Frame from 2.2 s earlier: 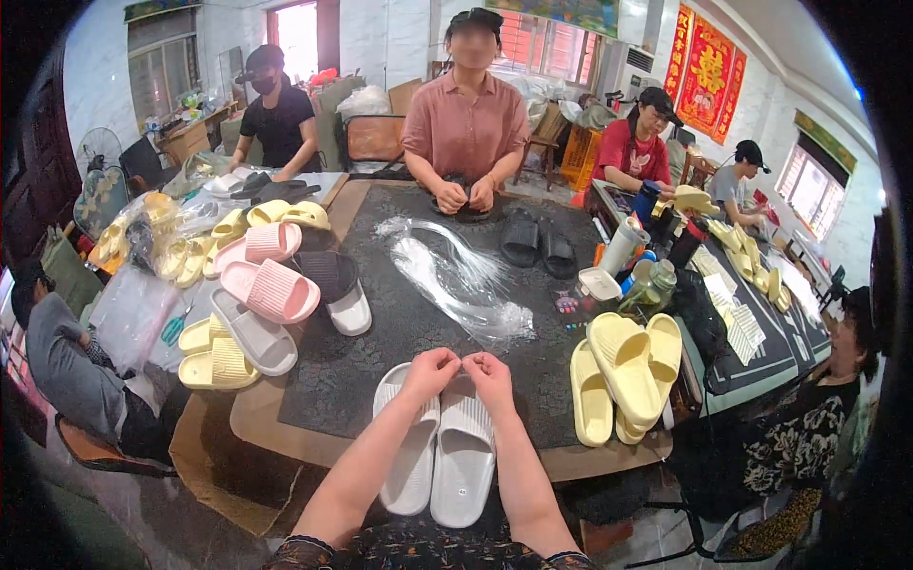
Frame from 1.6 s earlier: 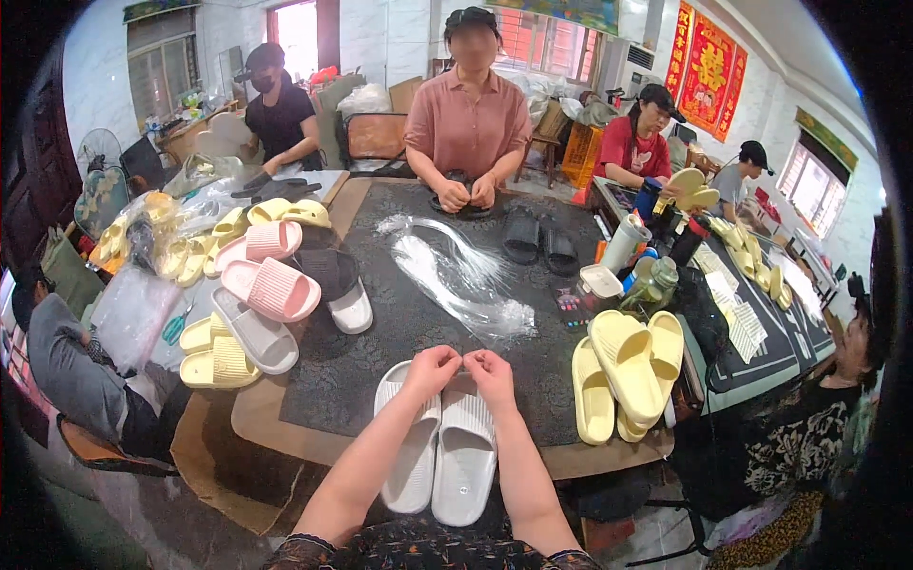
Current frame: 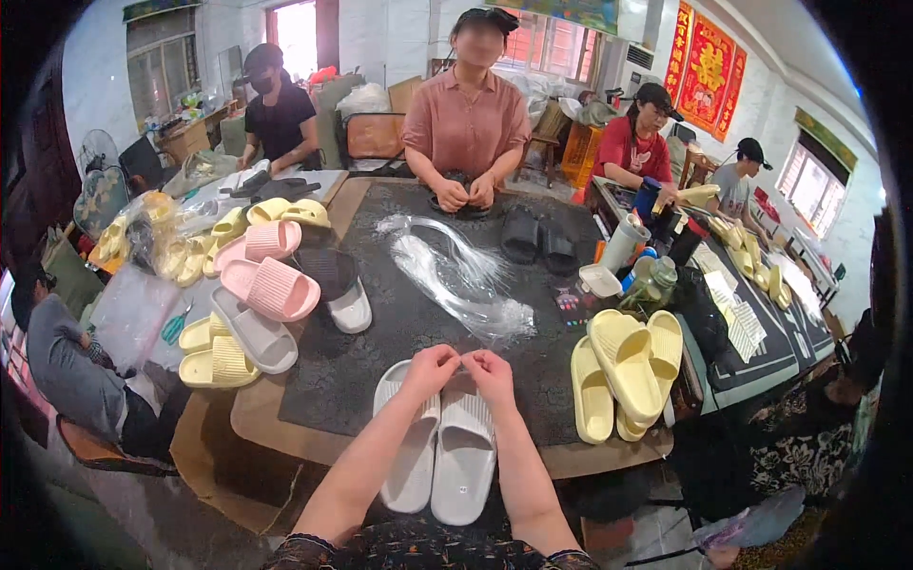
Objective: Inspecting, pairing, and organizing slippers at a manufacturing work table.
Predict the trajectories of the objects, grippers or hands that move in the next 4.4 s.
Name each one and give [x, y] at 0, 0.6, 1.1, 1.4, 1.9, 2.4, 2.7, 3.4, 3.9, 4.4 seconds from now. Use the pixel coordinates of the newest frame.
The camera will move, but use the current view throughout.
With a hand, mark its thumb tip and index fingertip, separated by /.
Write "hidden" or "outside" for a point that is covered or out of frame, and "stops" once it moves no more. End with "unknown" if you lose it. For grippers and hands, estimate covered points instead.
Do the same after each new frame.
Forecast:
light grey slipper: [409, 450] [409, 450] [409, 450] [409, 450] [407, 435] [406, 432] [403, 433] [473, 436] [491, 424] [490, 421]
light grey slipper: [464, 447] [464, 447] [464, 447] [464, 447] [466, 441] [467, 433] [465, 435] [528, 436] [548, 427] [546, 425]
pink slipper: [258, 244] [258, 244] [258, 244] [258, 244] [258, 244] [263, 245] [307, 263] [368, 285] [399, 337] [390, 346]
pink slipper: [270, 288] [270, 288] [270, 288] [270, 288] [270, 288] [270, 288] [295, 316] [426, 415] [418, 409] [421, 409]
left hand: [459, 359]/[455, 362] [458, 359]/[455, 362] [458, 355]/[456, 356] [452, 345]/[453, 347] [282, 272]/[267, 257] [272, 255]/[262, 237] [298, 279]/[301, 274] [367, 331]/[371, 312] [402, 384]/[387, 341] [404, 386]/[395, 367]
right hand: [468, 357]/[468, 358] [468, 357]/[466, 357] [473, 352]/[472, 351] [463, 375]/[470, 368] [422, 453]/[455, 446] [426, 432]/[450, 439] [425, 434]/[447, 439] [492, 432]/[512, 437] [515, 421]/[531, 427] [512, 417]/[530, 425]

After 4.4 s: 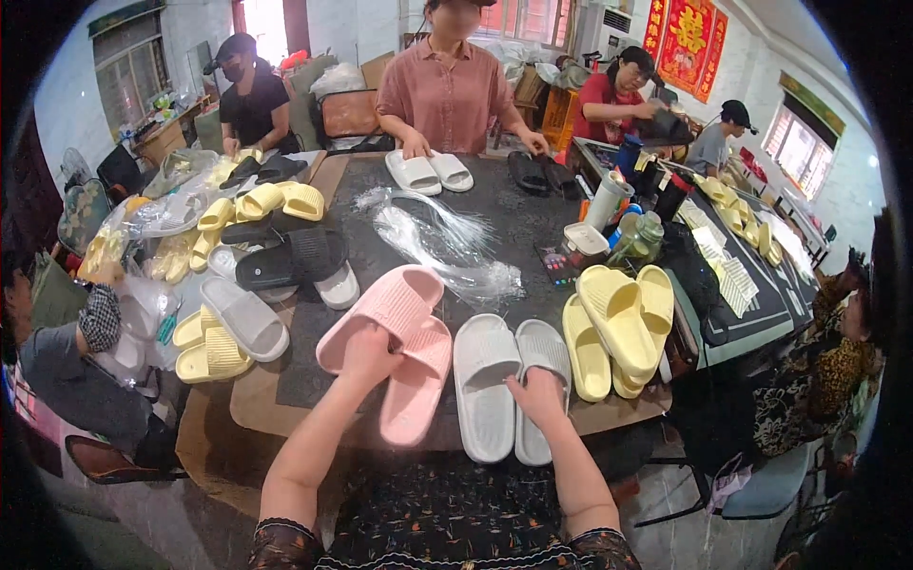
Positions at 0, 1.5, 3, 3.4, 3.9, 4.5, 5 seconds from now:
light grey slipper: [486, 386] [631, 280] [768, 233] stops
light grey slipper: [542, 386] [688, 260] [791, 204] [791, 204] [791, 204] [791, 204] hidden
pink slipper: [379, 318] [370, 371] [408, 390] stops
pink slipper: [417, 379] [425, 384] [461, 412] stops
left hand: [397, 357]/[387, 338] [402, 379]/[384, 361] [451, 408]/[429, 391] [423, 342]/[415, 337] [443, 326]/[436, 327] [440, 317]/[439, 316] [440, 318]/[441, 318]
right hand: [508, 379]/[527, 387] [667, 267]/[679, 272] [444, 347]/[460, 338] [442, 343]/[447, 340] [448, 335]/[452, 333] [452, 323]/[452, 324] [450, 324]/[450, 325]

